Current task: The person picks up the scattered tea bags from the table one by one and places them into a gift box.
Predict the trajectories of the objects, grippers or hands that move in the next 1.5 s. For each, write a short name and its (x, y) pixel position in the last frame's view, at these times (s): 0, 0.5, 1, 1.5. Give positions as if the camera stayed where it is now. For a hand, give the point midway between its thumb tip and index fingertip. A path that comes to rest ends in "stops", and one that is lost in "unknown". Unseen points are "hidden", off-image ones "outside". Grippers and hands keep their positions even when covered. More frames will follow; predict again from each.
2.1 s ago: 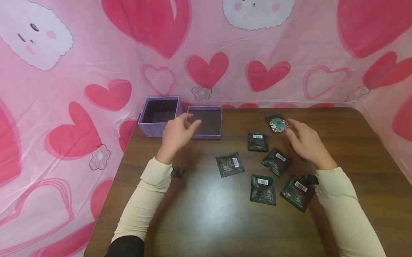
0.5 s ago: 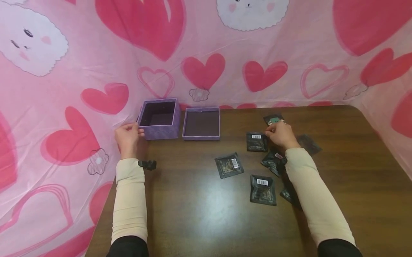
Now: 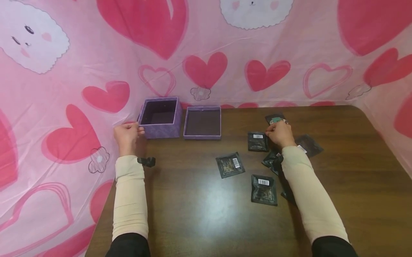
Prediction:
black tea bag with barcode: (257, 142) (255, 142) (256, 141) (252, 127)
right hand: (268, 132) (271, 136) (268, 132) (267, 123)

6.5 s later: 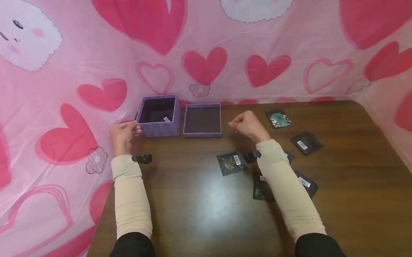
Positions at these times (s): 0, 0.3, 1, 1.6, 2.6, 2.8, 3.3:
black tea bag with barcode: (231, 163) (231, 163) (231, 163) (231, 163) (229, 145) (225, 137) (209, 124)
right hand: (231, 126) (235, 136) (237, 148) (237, 150) (240, 133) (238, 126) (222, 113)

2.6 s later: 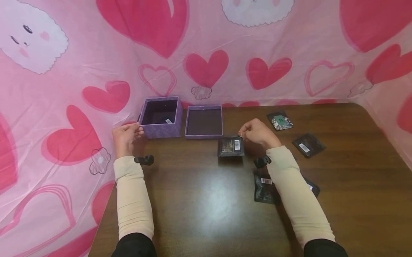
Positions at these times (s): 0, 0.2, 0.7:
black tea bag with barcode: (230, 146) (226, 138) (211, 125)
right hand: (241, 135) (239, 128) (223, 115)

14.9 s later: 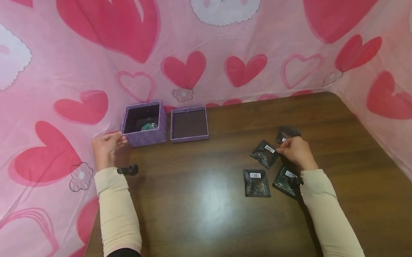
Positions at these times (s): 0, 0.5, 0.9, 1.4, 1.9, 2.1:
black tea bag with barcode: (266, 154) (266, 152) (266, 150) (259, 134) (242, 120) (232, 118)
right hand: (280, 152) (283, 151) (283, 148) (277, 133) (258, 119) (249, 116)

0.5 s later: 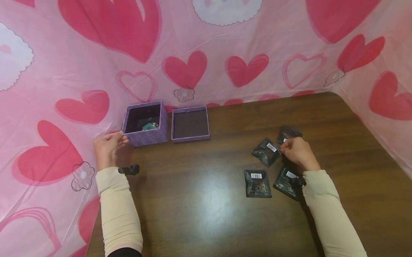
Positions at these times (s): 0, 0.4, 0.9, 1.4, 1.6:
black tea bag with barcode: (267, 152) (267, 150) (260, 134) (243, 120) (233, 118)
right hand: (284, 151) (284, 149) (278, 133) (260, 120) (250, 116)

